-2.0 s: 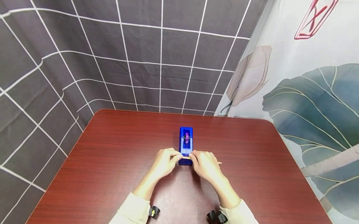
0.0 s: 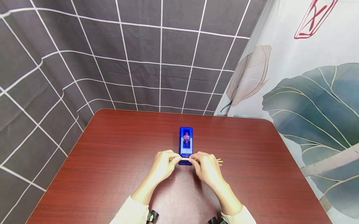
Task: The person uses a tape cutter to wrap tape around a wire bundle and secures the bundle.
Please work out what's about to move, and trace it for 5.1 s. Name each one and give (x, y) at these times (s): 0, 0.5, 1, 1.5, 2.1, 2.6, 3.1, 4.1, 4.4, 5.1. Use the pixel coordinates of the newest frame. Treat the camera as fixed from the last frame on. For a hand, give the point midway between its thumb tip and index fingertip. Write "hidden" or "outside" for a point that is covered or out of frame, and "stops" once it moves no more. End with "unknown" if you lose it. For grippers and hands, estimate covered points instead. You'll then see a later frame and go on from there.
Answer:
yellow wire bundle: (194, 160) (195, 166) (195, 169) (195, 167) stops
left hand: (183, 160) (183, 166) stops
right hand: (192, 160) (192, 168) stops

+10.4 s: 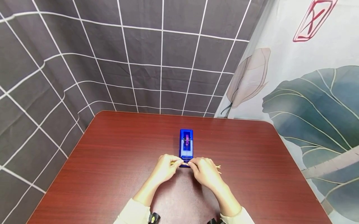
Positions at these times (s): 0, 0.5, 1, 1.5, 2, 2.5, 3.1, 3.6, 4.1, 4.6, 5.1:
yellow wire bundle: (194, 166) (194, 165) (195, 165) (195, 165) (197, 166) (197, 166) (199, 166) (200, 166) (199, 167) (199, 167) (199, 172)

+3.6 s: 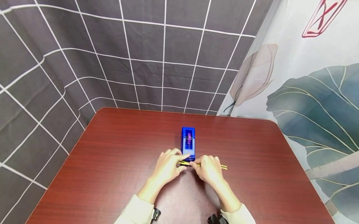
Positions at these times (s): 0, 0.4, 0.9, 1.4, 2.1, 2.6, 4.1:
right hand: (193, 164) (193, 167) (193, 169) (193, 172) (190, 167) (189, 165) unknown

